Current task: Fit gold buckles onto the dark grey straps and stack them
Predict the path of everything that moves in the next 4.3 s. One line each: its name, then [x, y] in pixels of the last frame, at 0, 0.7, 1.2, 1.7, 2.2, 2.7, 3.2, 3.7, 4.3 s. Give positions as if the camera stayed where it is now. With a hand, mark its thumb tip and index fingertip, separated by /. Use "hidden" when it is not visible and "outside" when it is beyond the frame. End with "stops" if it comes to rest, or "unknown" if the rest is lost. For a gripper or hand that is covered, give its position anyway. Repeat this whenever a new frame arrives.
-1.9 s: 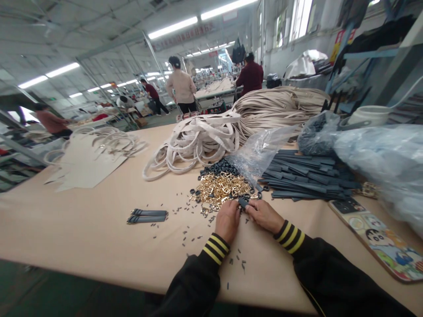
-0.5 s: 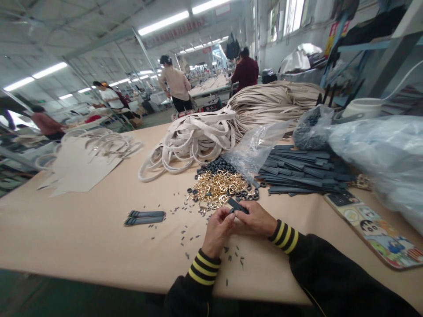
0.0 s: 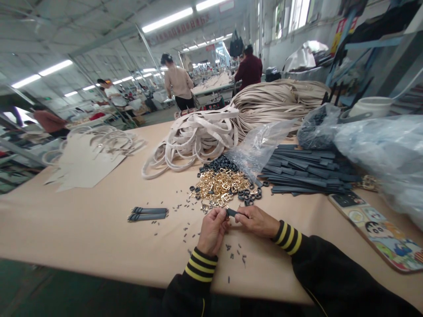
dark grey strap: [237, 214] [235, 226] [231, 232] [235, 211] [238, 214] [237, 214] [238, 212] [238, 213] [234, 220]
gold buckle: hidden hidden hidden [224, 209] [225, 220] [232, 220] [230, 220] [230, 222] [229, 219]
left hand: [226, 211]/[225, 215] [229, 226]/[230, 228] [223, 228]/[225, 230] [225, 220]/[227, 220] [226, 222]/[223, 227] [233, 218]/[233, 223] [231, 222]/[229, 217] [229, 220]/[228, 221] [227, 219]/[228, 219]
right hand: [237, 217]/[238, 225] [232, 233]/[235, 237] [237, 233]/[240, 240] [239, 216]/[242, 222] [237, 222]/[242, 225] [232, 223]/[235, 229] [235, 220]/[238, 225] [236, 222]/[238, 226] [237, 223]/[236, 226]

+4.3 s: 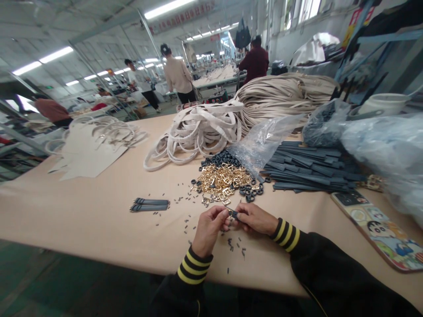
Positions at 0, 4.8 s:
dark grey strap: [235, 214] [235, 225]
right hand: [238, 217]/[237, 220] [232, 234]/[234, 236]

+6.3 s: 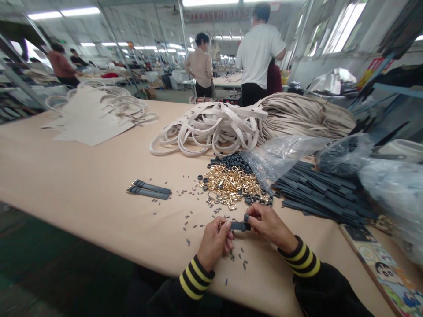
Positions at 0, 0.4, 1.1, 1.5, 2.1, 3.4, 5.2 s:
dark grey strap: [240, 226] [240, 223] [244, 225] [243, 224] [249, 218] [242, 232] [147, 195]
gold buckle: [228, 224] [227, 222] [228, 222] [228, 223] [229, 226] [230, 228] [128, 190]
small dark grey loop: [247, 221] [242, 223] [240, 225] [238, 225] [235, 225] [240, 231] hidden
left hand: [232, 221]/[230, 229] [232, 222]/[230, 229] [234, 224]/[231, 230] [236, 225]/[233, 231] [240, 229]/[236, 233] [239, 229]/[236, 234] [178, 203]/[177, 196]
right hand: [248, 217]/[247, 219] [245, 223]/[242, 227] [241, 225]/[240, 230] [239, 225]/[239, 230] [240, 223]/[241, 229] [244, 234]/[253, 245] [299, 207]/[297, 202]

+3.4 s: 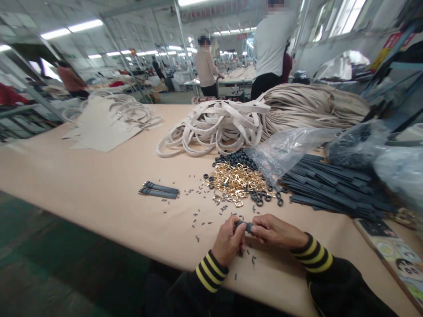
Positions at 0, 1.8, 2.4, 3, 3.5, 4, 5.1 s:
dark grey strap: [250, 228] [158, 195] stops
dark grey strap: hidden [304, 197] [269, 219] [250, 222] [251, 225] [248, 221] [250, 226]
gold buckle: [239, 224] [141, 191] stops
left hand: [247, 224]/[244, 230] [187, 201]/[186, 194] [246, 214]/[246, 217] [239, 208]/[238, 219] [243, 217]/[246, 221] [229, 208]/[230, 205] [243, 217]/[243, 230]
right hand: [253, 230]/[262, 241] [310, 201]/[307, 197] [263, 219]/[262, 215] [250, 223]/[249, 225] [248, 224]/[248, 226] [249, 223]/[248, 225] [250, 228]/[250, 234]

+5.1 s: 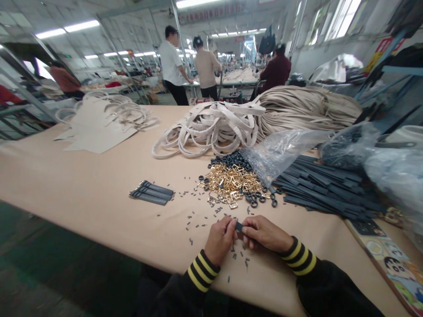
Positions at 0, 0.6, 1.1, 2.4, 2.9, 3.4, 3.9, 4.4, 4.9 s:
dark grey strap: [242, 228] [268, 195] [253, 206] [245, 218] [242, 220] [249, 210] [249, 211] [249, 215] [248, 215]
gold buckle: hidden hidden hidden hidden hidden [232, 199] [238, 207] [235, 206] [240, 210]
small dark grey loop: hidden [253, 199] [247, 203] [243, 216] hidden hidden hidden hidden hidden
left hand: [235, 220]/[236, 232] [254, 208]/[257, 210] [245, 204]/[245, 207] [241, 218]/[238, 218] [240, 215]/[239, 222] [235, 206]/[236, 208] [241, 205]/[239, 211] [239, 204]/[236, 210] [246, 211]/[242, 214]
right hand: [242, 230]/[242, 236] [267, 199]/[270, 208] [258, 209]/[260, 218] [247, 219]/[243, 219] [247, 222]/[248, 228] [254, 213]/[253, 217] [253, 215]/[251, 218] [252, 218]/[250, 222] [252, 219]/[251, 223]

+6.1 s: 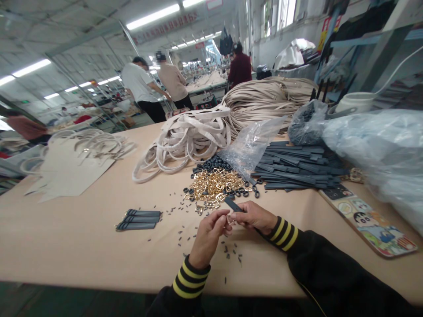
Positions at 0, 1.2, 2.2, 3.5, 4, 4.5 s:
dark grey strap: [236, 208] [228, 222] [224, 222] hidden hidden [233, 236]
gold buckle: [229, 218] [218, 219] hidden hidden hidden hidden
left hand: [228, 218]/[232, 214] [218, 217]/[221, 212] [222, 220]/[226, 223] unknown

